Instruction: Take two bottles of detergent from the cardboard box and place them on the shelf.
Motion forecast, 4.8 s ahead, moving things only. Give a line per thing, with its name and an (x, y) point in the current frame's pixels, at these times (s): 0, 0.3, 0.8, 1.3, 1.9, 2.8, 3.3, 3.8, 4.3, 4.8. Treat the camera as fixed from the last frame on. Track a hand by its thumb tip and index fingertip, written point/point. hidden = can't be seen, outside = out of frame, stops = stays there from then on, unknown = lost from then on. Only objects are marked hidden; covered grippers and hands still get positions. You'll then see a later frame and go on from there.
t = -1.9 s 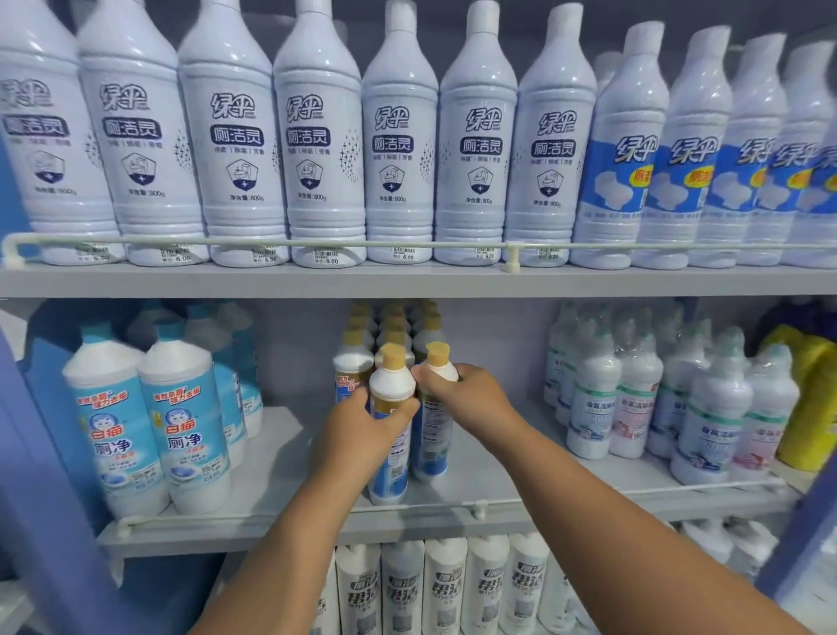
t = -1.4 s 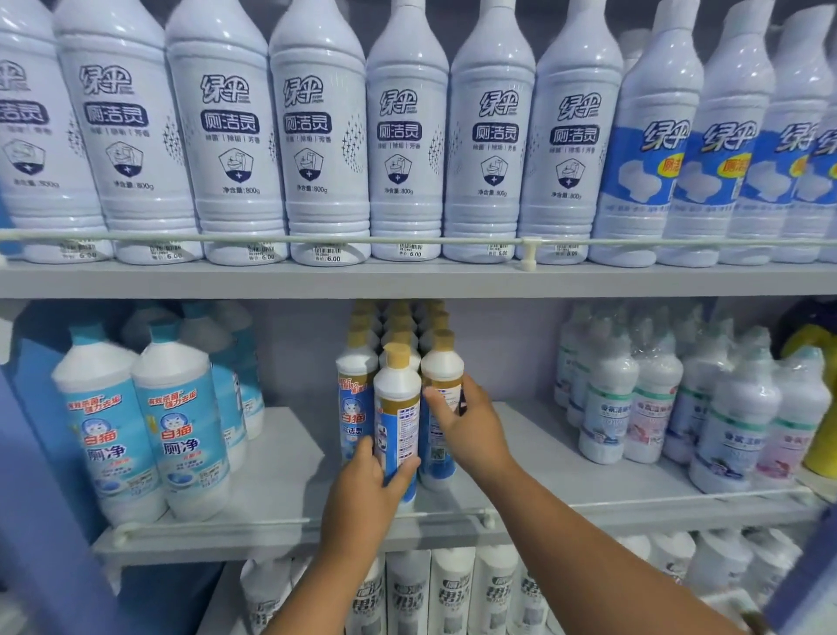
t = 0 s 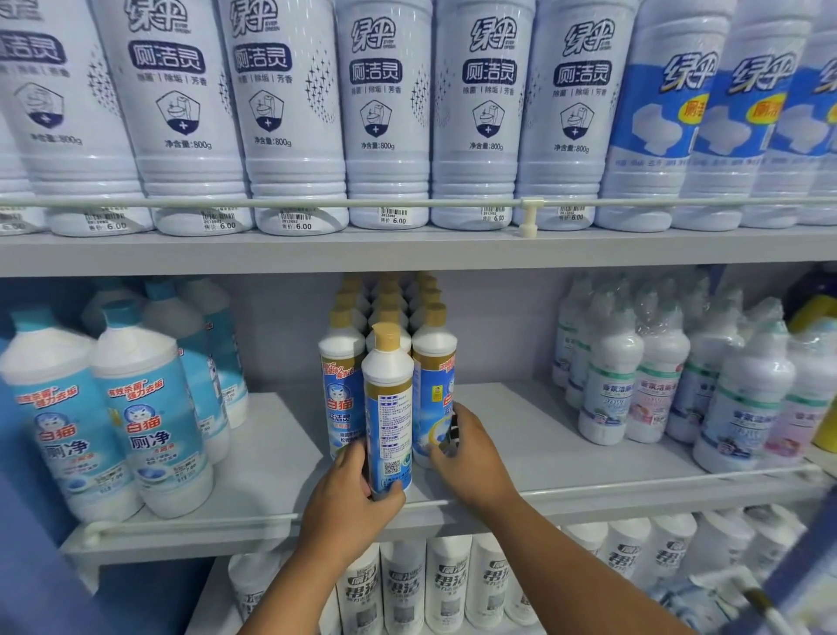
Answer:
blue-label detergent bottle with yellow cap: (388, 412) (389, 413) (398, 415) (427, 410) (440, 408) (446, 409) (445, 409) (446, 410) (443, 407) (446, 414)
blue-label detergent bottle with yellow cap: (433, 386) (432, 387) (418, 367) (418, 367) (418, 367) (418, 367) (418, 367) (418, 367) (418, 367) hidden
left hand: (401, 484)/(383, 445) (401, 484)/(382, 448) (411, 488)/(381, 468) (410, 497)/(390, 454) (386, 495)/(370, 437) (348, 449)/(316, 423) (361, 441)/(338, 420) (360, 441)/(325, 415) (357, 449)/(346, 430) (373, 486)/(350, 435)
right hand: (421, 439)/(434, 407) (420, 437)/(437, 407) (444, 433)/(448, 422) (412, 465)/(438, 429) (414, 472)/(449, 427) (422, 466)/(452, 434) (422, 472)/(451, 439) (420, 472)/(450, 437) (421, 473)/(439, 428) (437, 494)/(448, 459)

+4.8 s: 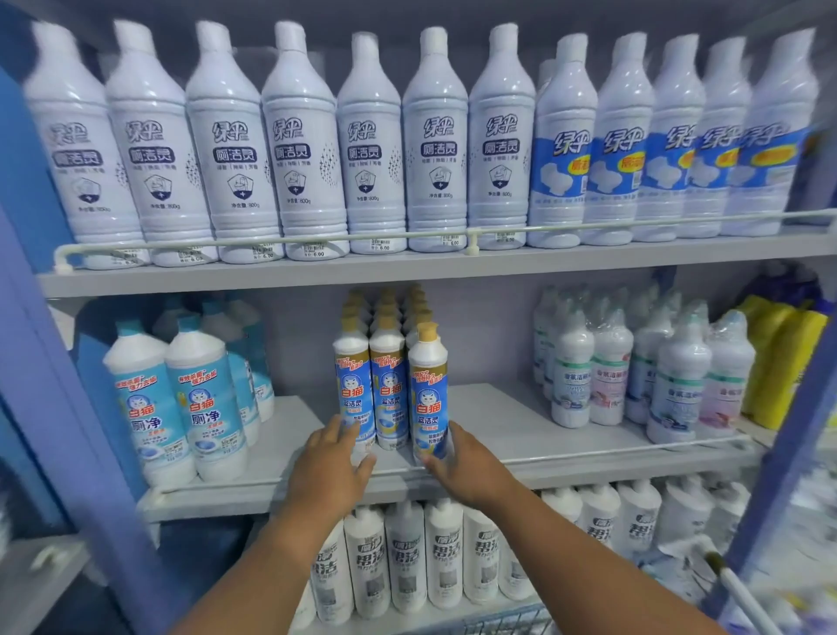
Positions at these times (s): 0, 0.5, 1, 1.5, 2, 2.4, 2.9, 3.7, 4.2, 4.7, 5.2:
blue-label detergent bottle with yellow cap: hidden hidden outside outside outside outside outside outside (349, 516) (354, 483) (344, 473)
blue-label detergent bottle with yellow cap: hidden hidden outside outside outside outside outside (465, 634) (412, 505) (394, 478) (389, 472)
left hand: (373, 452)/(356, 415) (438, 591)/(412, 536) outside outside outside outside outside outside (355, 539)/(364, 583) (338, 478)/(346, 494) (352, 529)/(332, 451)
right hand: (421, 453)/(432, 430) (490, 623)/(498, 547) outside outside outside outside outside outside (422, 539)/(407, 562) (377, 486)/(368, 520) (343, 532)/(385, 457)

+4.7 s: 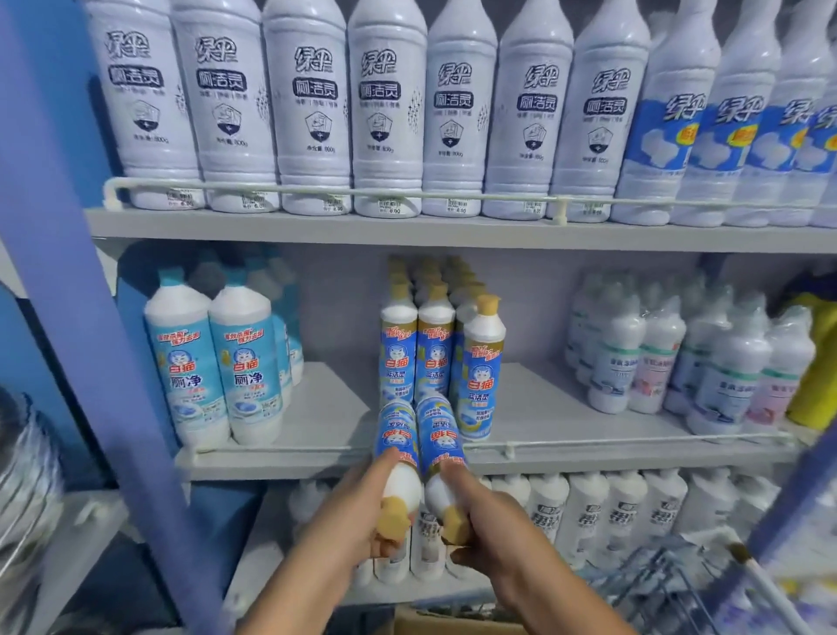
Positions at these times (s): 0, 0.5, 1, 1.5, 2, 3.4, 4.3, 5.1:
blue-label detergent bottle with yellow cap: (398, 456) (395, 443) (402, 390) (399, 378) (400, 371) stops
blue-label detergent bottle with yellow cap: (442, 453) (439, 444) (448, 394) (440, 378) (440, 372) stops
left hand: (397, 450)/(401, 467) (427, 505)/(394, 422) (419, 356)/(413, 364) (420, 300)/(398, 325) (403, 300)/(408, 285) (409, 312)/(404, 300) (416, 313)/(400, 313) (412, 416)/(391, 391)
right hand: (443, 462)/(429, 495) (415, 506)/(450, 432) (430, 364)/(448, 368) (437, 317)/(455, 321) (444, 304)/(434, 298) (439, 306)/(443, 304) (443, 310)/(446, 299) (471, 413)/(480, 387)

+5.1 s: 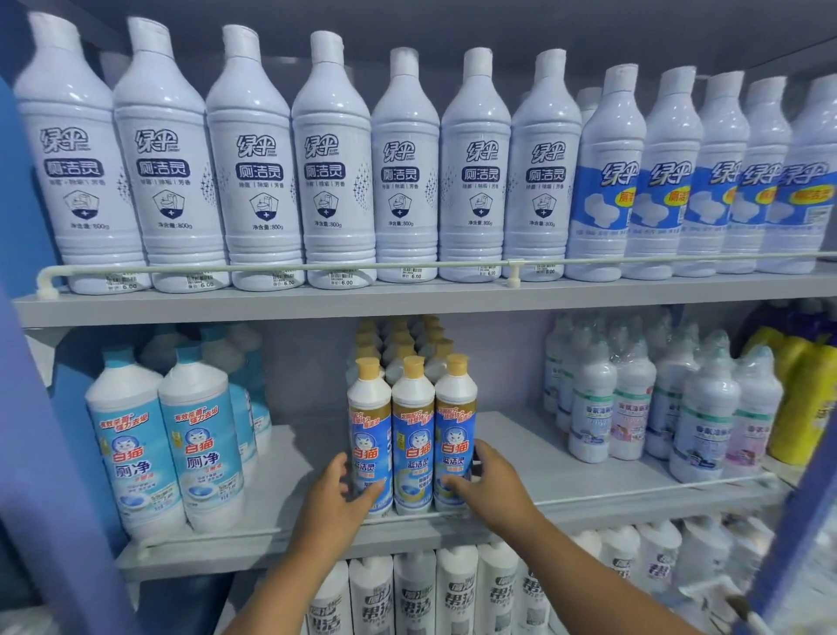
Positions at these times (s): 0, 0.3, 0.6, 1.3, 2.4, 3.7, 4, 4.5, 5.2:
left hand: (383, 487)/(361, 459) (382, 490)/(365, 464) (381, 488)/(367, 466) (405, 562)/(376, 502) outside outside outside outside outside
right hand: (445, 479)/(453, 449) (443, 480)/(450, 449) (442, 478)/(450, 450) (497, 565)/(507, 507) outside outside outside outside outside

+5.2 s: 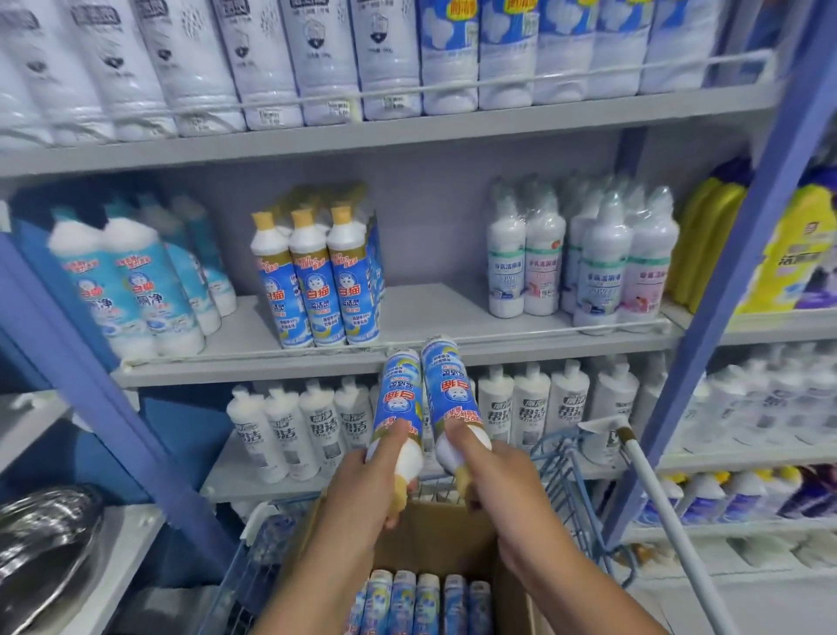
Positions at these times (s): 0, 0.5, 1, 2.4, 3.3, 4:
blue-label detergent bottle with yellow cap: (399, 416) (384, 345) (388, 336) (393, 281) stops
blue-label detergent bottle with yellow cap: (452, 406) (427, 348) (423, 331) (426, 272) stops
left hand: (397, 422)/(403, 452) (388, 335)/(392, 375) (392, 338)/(379, 331) (409, 216)/(380, 213) (386, 211)/(391, 207) (391, 214)/(386, 212)
right hand: (452, 422)/(445, 454) (427, 357)/(426, 397) (399, 357)/(422, 339) (421, 218)/(436, 235) (408, 211)/(433, 211) (416, 211)/(426, 206)

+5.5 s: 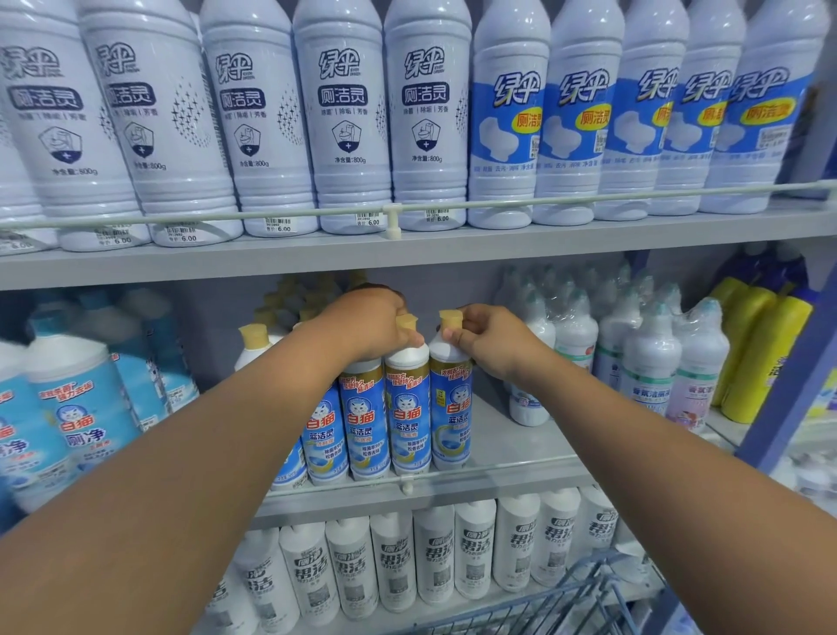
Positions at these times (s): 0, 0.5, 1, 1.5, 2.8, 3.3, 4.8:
left hand: (426, 335)/(403, 321) (430, 337)/(410, 294) (431, 464)/(412, 408) outside outside outside outside
right hand: (443, 330)/(446, 322) (447, 348)/(463, 325) (467, 462)/(483, 406) outside/(455, 626) outside outside outside

